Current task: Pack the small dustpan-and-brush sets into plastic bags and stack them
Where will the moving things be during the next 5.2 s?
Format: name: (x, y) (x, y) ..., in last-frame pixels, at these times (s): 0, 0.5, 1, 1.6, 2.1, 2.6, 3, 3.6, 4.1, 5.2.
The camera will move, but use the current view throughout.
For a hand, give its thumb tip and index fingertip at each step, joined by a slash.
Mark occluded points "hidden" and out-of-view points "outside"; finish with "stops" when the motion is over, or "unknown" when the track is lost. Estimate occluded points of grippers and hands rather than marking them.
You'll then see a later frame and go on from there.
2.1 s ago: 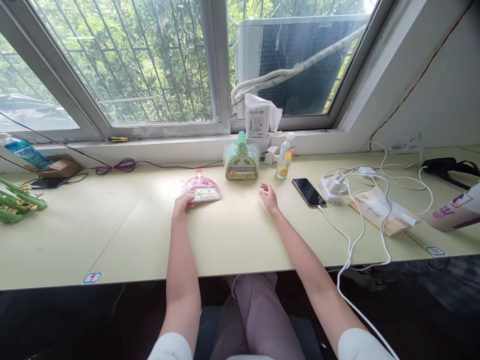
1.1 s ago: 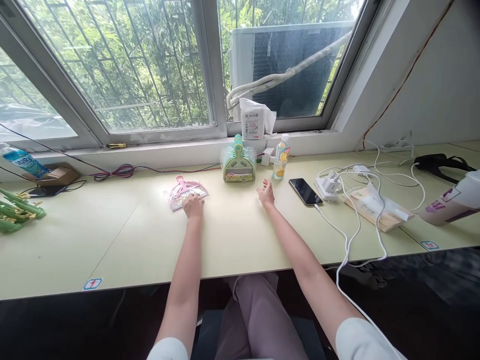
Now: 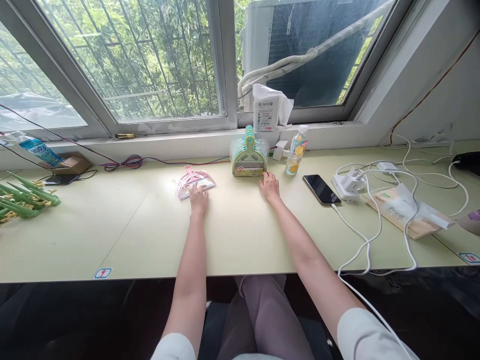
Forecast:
light green dustpan: (249, 162) (249, 162) (247, 172) (237, 190) (242, 184) (246, 187) (260, 180) (237, 193) (249, 206) (240, 194)
light green hand brush: (249, 161) (249, 161) (247, 171) (237, 188) (243, 183) (246, 186) (260, 179) (238, 194) (250, 206) hidden
clear plastic bag: (249, 163) (249, 163) (247, 173) (238, 191) (243, 187) (243, 190) (192, 168) (190, 178) stops
yellow printed label card: (249, 172) (249, 172) (247, 183) (245, 195) (251, 192) (255, 192) (269, 186) (262, 189) (267, 187) (279, 187)
left hand: (205, 192)/(206, 186) (206, 189)/(211, 185) (219, 188)/(221, 183) (231, 189)/(231, 187) (231, 189)/(236, 187) (227, 187)/(233, 189) (189, 183)/(193, 179) (227, 186)/(231, 187) (241, 191)/(245, 196) (229, 188)/(231, 190)
right hand: (262, 181)/(262, 173) (260, 178)/(265, 172) (264, 182)/(262, 182) (253, 199)/(246, 200) (255, 191)/(257, 189) (258, 191)/(261, 186) (271, 186)/(273, 182) (265, 187)/(264, 194) (267, 186)/(262, 191) unknown

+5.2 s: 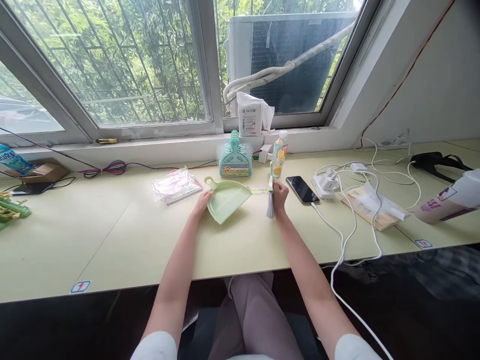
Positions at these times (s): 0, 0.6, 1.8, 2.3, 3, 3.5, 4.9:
light green dustpan: (227, 198) (221, 205) (245, 215) (246, 215) (245, 214) (243, 212) (226, 191)
light green hand brush: hidden (262, 205) (248, 215) (248, 216) (247, 215) (243, 212) (227, 191)
yellow printed label card: (259, 191) (259, 191) (259, 191) (259, 191) (259, 191) (259, 191) (250, 194)
left hand: (216, 192)/(218, 194) (206, 194)/(204, 200) (223, 195)/(223, 191) (227, 198)/(227, 196) (227, 198)/(224, 197) (227, 194)/(226, 192) (219, 190)/(220, 188)

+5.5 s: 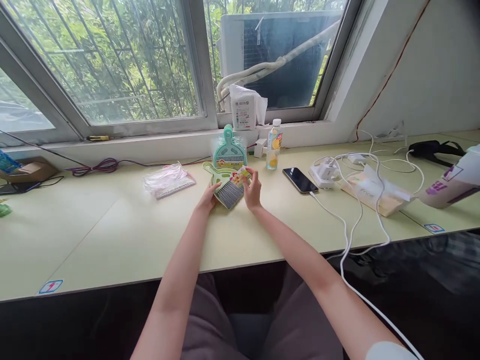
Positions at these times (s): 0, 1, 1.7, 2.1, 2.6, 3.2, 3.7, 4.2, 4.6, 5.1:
light green dustpan: (227, 188) (223, 186) (221, 187) (224, 182) (221, 181) (222, 183) (226, 181) (230, 184) (229, 181) (235, 177)
light green hand brush: (228, 189) (223, 187) (222, 187) (223, 182) (221, 180) (222, 181) (225, 179) (229, 182) (229, 179) (234, 175)
clear plastic bag: (167, 178) (167, 178) (167, 178) (167, 178) (167, 178) (167, 178) (167, 178) (167, 178) (164, 181) (186, 181)
yellow printed label card: (240, 175) (253, 187) (249, 178) (226, 184) (227, 185) (229, 186) (232, 183) (235, 186) (235, 181) (240, 180)
left hand: (222, 183)/(222, 178) (219, 184)/(216, 178) (215, 184)/(212, 181) (221, 182)/(220, 177) (220, 185)/(214, 176) (223, 190)/(218, 178) (224, 188)/(221, 176) (194, 183)/(183, 171) (181, 184)/(185, 176) (181, 187)/(188, 192)
right hand: (242, 176)/(242, 167) (225, 194)/(229, 177) (248, 176)/(247, 177) (222, 193)/(224, 181) unknown

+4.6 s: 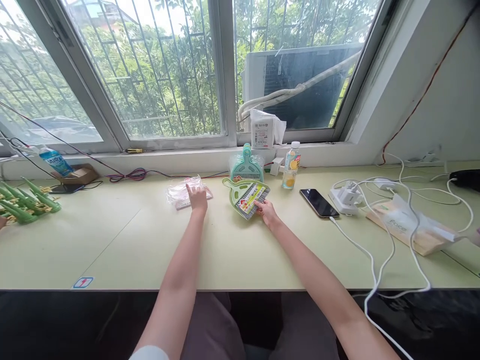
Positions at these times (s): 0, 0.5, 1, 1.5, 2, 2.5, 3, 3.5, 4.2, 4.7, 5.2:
clear plastic bag: (186, 191) (206, 194) (216, 193) (216, 183) (217, 185) (224, 184) (228, 180) (236, 181) (240, 184) (241, 186) (236, 188)
left hand: (201, 196)/(205, 188) (201, 199)/(207, 204) (225, 205)/(228, 204) (217, 205)/(224, 191) (213, 205)/(217, 189) (220, 207)/(227, 190) (219, 193)/(203, 183) (225, 195)/(228, 194) (237, 205)/(240, 198) (243, 210)/(243, 200) (244, 208)/(243, 200)

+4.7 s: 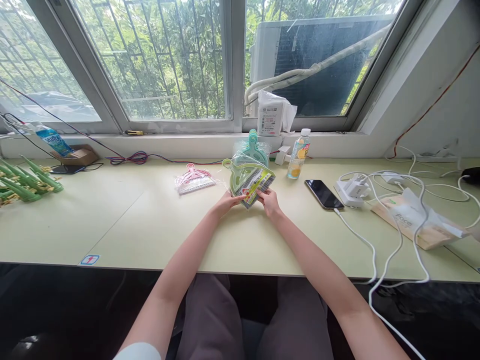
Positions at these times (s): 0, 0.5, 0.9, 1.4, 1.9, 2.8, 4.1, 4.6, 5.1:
light green dustpan: (249, 182) (249, 183) (249, 181) (249, 181) (252, 184) (253, 183) (243, 179) (238, 182) (244, 183)
light green hand brush: (249, 180) (249, 181) (249, 179) (249, 179) (252, 183) (253, 182) (243, 178) (238, 181) (244, 182)
clear plastic bag: (246, 173) (241, 175) (241, 175) (243, 175) (251, 176) (252, 178) (243, 183) (239, 184) (244, 187)
yellow printed label card: (256, 185) (255, 186) (255, 186) (255, 185) (256, 191) (257, 191) (245, 186) (241, 188) (247, 190)
left hand: (246, 197)/(247, 188) (248, 196)/(246, 188) (246, 191)/(247, 185) (247, 195)/(246, 186) (248, 199)/(245, 183) (247, 200)/(246, 183) (235, 188)/(237, 185) (229, 189)/(232, 186) (239, 197)/(242, 194)
right hand: (254, 188)/(257, 188) (255, 189)/(257, 187) (256, 189)/(258, 187) (254, 190)/(256, 187) (265, 185)/(265, 187) (270, 182)/(265, 185) (266, 183)/(261, 187) stops

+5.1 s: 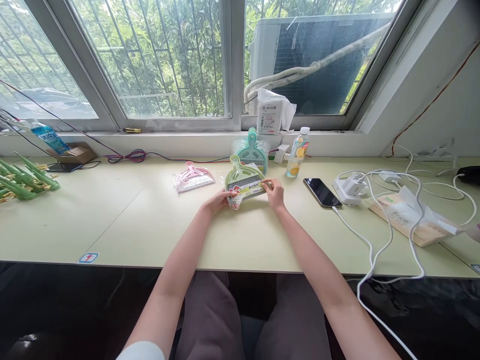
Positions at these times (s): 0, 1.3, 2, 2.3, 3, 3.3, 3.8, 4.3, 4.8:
light green dustpan: (243, 181) (245, 179) (237, 180) (195, 173) (193, 180) stops
light green hand brush: (243, 180) (245, 178) (237, 180) (195, 173) (193, 179) stops
clear plastic bag: (243, 185) (245, 182) (237, 182) (195, 174) (192, 181) stops
yellow printed label card: (246, 188) (245, 188) (237, 190) (198, 182) (191, 186) stops
bagged teal dustpan-and-brush set: (251, 155) (251, 155) (251, 155) (251, 155) (251, 155) (251, 155) (251, 155) (246, 160) (242, 188)
left hand: (239, 195)/(241, 192) (231, 187)/(231, 184) unknown
right hand: (263, 183)/(264, 181) (263, 181)/(262, 178) (255, 190)/(256, 182) (257, 189)/(255, 185) (257, 190)/(254, 188) (265, 185)/(265, 179) (262, 170)/(268, 168) (264, 173)/(263, 172) (264, 187)/(267, 181)

